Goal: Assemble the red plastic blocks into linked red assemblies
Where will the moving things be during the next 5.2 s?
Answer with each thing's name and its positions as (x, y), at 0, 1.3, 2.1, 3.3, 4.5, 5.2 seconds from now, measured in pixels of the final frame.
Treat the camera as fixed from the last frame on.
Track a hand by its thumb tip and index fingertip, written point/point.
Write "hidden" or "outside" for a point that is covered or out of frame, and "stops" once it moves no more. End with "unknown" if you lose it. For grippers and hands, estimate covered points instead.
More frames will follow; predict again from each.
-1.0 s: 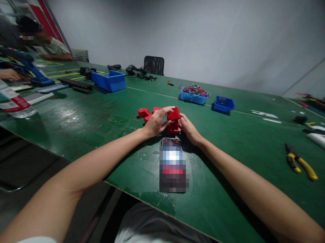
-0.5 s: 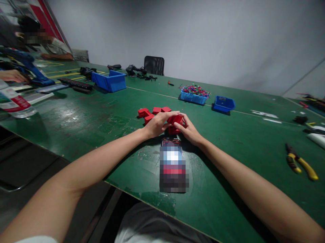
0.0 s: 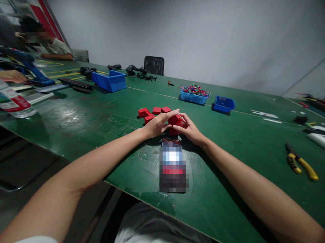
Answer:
red plastic linked assembly: (174, 128) (174, 123) (171, 121) stops
red plastic block: (176, 120) (186, 115) (183, 115) (186, 118) stops
left hand: (171, 126)/(179, 112) (170, 122)/(168, 115) (167, 119)/(166, 112) stops
right hand: (174, 127)/(174, 116) (184, 117)/(186, 113) (187, 114)/(181, 115) (180, 121)/(186, 114) (193, 108)/(182, 115) (179, 122)/(183, 115)

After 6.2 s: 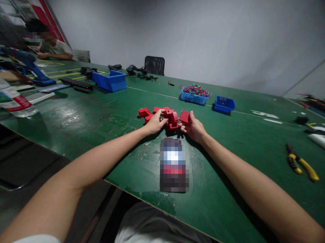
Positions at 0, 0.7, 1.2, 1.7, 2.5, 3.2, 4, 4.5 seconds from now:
right hand: (191, 109)/(182, 118) (189, 112)/(184, 115) (181, 123)/(185, 114) (189, 110)/(181, 116) (184, 115)/(186, 117) (181, 117)/(185, 115) (181, 118)/(184, 113) (178, 124)/(185, 111)

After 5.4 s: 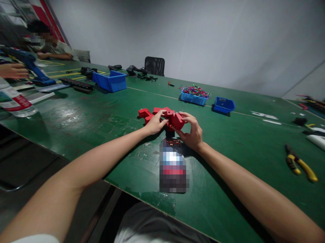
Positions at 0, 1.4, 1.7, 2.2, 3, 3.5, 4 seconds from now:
right hand: (176, 128)/(181, 119) (172, 131)/(174, 120) (172, 131)/(172, 120) (172, 132)/(171, 119) (172, 132)/(177, 116) (171, 131)/(175, 114) (172, 130)/(175, 113)

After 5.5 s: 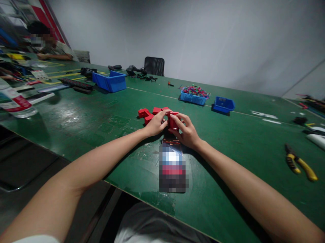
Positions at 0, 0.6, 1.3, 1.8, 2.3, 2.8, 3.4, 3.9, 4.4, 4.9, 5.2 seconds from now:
red plastic linked assembly: (173, 122) (173, 122) (174, 124) (174, 123) (174, 124) (174, 123) (174, 123) (170, 117) (176, 115) (209, 106) (241, 113)
left hand: (167, 122)/(173, 112) (166, 122)/(172, 113) (168, 122)/(173, 113) (169, 119)/(174, 113) (174, 124)/(174, 113) (174, 123)/(174, 113) (173, 122)/(173, 113) (168, 111)/(167, 112) (172, 118)/(171, 108) (165, 116)/(164, 111) (155, 112)/(152, 109)
right hand: (172, 130)/(171, 115) (172, 131)/(172, 115) (175, 124)/(173, 113) (175, 125)/(173, 114) (174, 126)/(172, 115) (173, 126)/(171, 115) (174, 124)/(170, 116) (171, 130)/(172, 115) (177, 124)/(178, 114) (206, 111)/(211, 108) (234, 116)/(243, 116)

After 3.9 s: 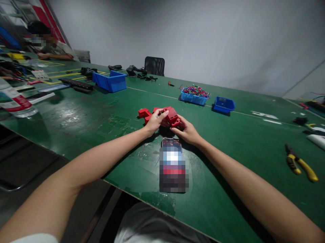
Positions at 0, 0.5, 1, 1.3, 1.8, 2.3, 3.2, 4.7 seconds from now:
red plastic linked assembly: (171, 117) (177, 115) (209, 106) (241, 113) (265, 125) (263, 127) (267, 133) (267, 133)
long red plastic linked assembly: (145, 115) (145, 115) (145, 115) (145, 115) (150, 117) (148, 116) (159, 105) (176, 125)
left hand: (168, 111)/(167, 112) (173, 118)/(171, 108) (165, 116)/(164, 111) (156, 112)/(152, 109) (158, 122)/(149, 113) (153, 124)/(145, 122) (160, 114)/(159, 109) (173, 124)/(174, 123)
right hand: (171, 130)/(172, 115) (177, 124)/(178, 114) (206, 111)/(212, 108) (234, 116)/(244, 116) (253, 127)/(269, 129) (255, 128)/(268, 130) (192, 118)/(193, 111) (175, 123)/(171, 124)

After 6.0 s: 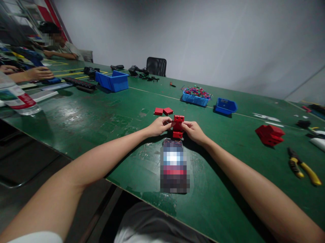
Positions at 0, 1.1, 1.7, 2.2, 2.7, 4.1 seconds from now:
red plastic block: (158, 111) (158, 111) (158, 111) (160, 111) (163, 118) (172, 122)
left hand: (176, 125)/(175, 126) (176, 124)/(175, 126) (172, 121)/(172, 121) (165, 122)/(164, 114) (166, 123)/(164, 117) (169, 129)/(176, 115)

